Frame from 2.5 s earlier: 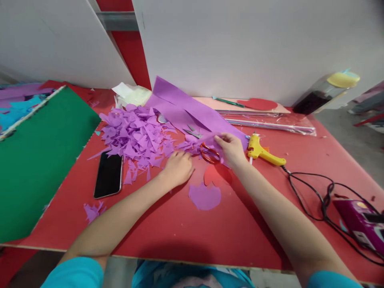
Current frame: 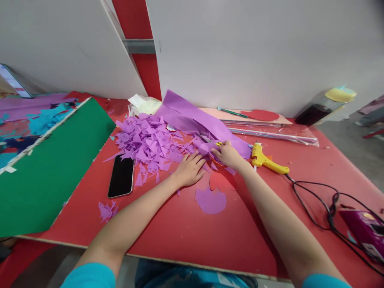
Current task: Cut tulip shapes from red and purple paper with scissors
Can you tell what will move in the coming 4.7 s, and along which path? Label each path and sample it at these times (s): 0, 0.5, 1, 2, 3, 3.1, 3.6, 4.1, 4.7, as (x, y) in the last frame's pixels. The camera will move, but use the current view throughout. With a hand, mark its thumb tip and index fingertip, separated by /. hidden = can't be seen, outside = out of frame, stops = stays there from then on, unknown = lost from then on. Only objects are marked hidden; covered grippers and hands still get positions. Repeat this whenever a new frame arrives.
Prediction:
purple paper tulip cutout: (211, 200) (211, 200) (215, 186) (205, 179) (223, 181) (226, 178) (212, 177) (211, 182) (210, 182)
purple paper tulip cutout: hidden hidden (198, 198) (192, 185) (189, 177) (190, 176) (193, 177) (191, 178) (189, 178)
bunch of purple paper scraps: (192, 150) (169, 149) stops
left hand: (204, 171)/(205, 160) (175, 153)/(175, 148) (213, 227)/(217, 206) (197, 208)/(203, 194) (193, 199)/(198, 181) (192, 203)/(198, 186) (195, 206)/(201, 184) (188, 188)/(190, 184) (177, 187)/(179, 191)
right hand: (211, 149)/(215, 154) (224, 142)/(223, 146) (224, 181)/(219, 181) (215, 189)/(207, 191) (228, 177)/(234, 191) (229, 174)/(235, 187) (201, 200)/(199, 180) (218, 183)/(220, 171) (216, 198)/(217, 196)

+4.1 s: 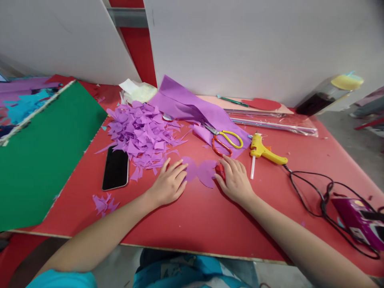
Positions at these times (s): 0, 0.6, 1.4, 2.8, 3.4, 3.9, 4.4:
purple paper tulip cutout: (188, 170) (186, 170) (189, 168) (189, 180) stops
left hand: (185, 180)/(187, 176) (173, 179)/(176, 183) (175, 187)/(188, 181) (187, 197)/(195, 186) (187, 192)/(193, 177) (184, 186)/(189, 177) (173, 167)/(172, 153)
right hand: (216, 174)/(218, 162) (213, 189)/(214, 187) (217, 185)/(210, 182) (217, 184)/(207, 179) (203, 205)/(194, 187) stops

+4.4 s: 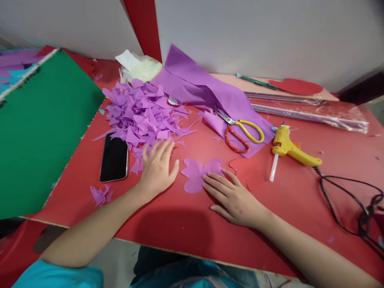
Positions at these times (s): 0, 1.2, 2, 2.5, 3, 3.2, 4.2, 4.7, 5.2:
red paper tulip cutout: (246, 170) (236, 168) (237, 168) (237, 168) (237, 168) hidden hidden hidden hidden
left hand: (177, 161)/(177, 144) (191, 193)/(195, 180) (187, 185)/(193, 177) (189, 188)/(196, 172) (187, 178)/(189, 171) (188, 165)/(189, 163) (195, 169)/(202, 168) (199, 175)/(204, 172) (199, 175)/(202, 171)
right hand: (210, 206)/(201, 186) (227, 179)/(231, 168) (216, 202)/(208, 183) (220, 193)/(217, 178) (229, 180)/(225, 175) (229, 165)/(225, 163) (221, 166)/(218, 158) (213, 172)/(209, 169) (213, 171)/(209, 168)

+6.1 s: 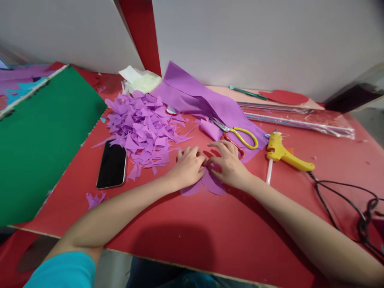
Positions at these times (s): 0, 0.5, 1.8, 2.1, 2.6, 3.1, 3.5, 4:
left hand: (205, 168)/(203, 166) (205, 168)/(203, 167) (185, 156)/(190, 158) (187, 157)/(191, 160) (206, 168)/(204, 168) (205, 168)/(204, 169) (205, 167)/(203, 168) (205, 164)/(204, 163)
right hand: (210, 165)/(209, 165) (210, 164)/(208, 166) (216, 179)/(215, 175) (224, 158)/(220, 158) (210, 165)/(210, 165) (209, 164)/(209, 165) stops

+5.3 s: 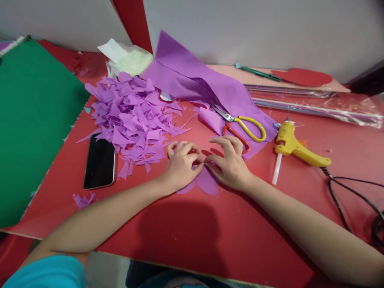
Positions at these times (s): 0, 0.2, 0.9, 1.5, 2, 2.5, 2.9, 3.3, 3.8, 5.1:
purple paper tulip cutout: (208, 178) (207, 179) (206, 179) (205, 179) (206, 179) (206, 178) (211, 162) (213, 164) (212, 170) (207, 174)
left hand: (201, 163)/(200, 165) (201, 163)/(200, 166) (201, 162)/(200, 164) (201, 161)/(200, 163) (201, 160)/(200, 160) (202, 161)/(201, 162) (200, 152)/(198, 156) (199, 157)/(198, 160) (199, 162)/(197, 164) (200, 157)/(200, 159)
right hand: (208, 160)/(207, 162) (208, 158)/(208, 163) (207, 159)/(206, 162) (207, 158)/(205, 161) (207, 158)/(205, 161) (207, 159)/(204, 161) (214, 152)/(217, 140) (215, 153)/(214, 143) (210, 159)/(207, 155) (207, 159)/(204, 158)

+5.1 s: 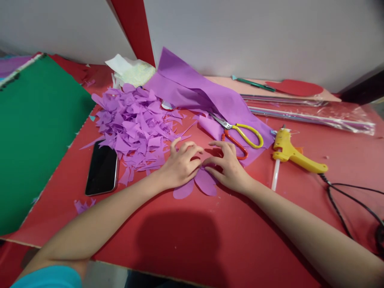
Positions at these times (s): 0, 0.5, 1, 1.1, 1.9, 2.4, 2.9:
right hand: (206, 165)/(203, 165) (209, 162)/(207, 165) (211, 158)/(210, 152) (214, 156)/(212, 147) (206, 171)/(205, 172) (205, 171)/(204, 173) (204, 169)/(204, 171)

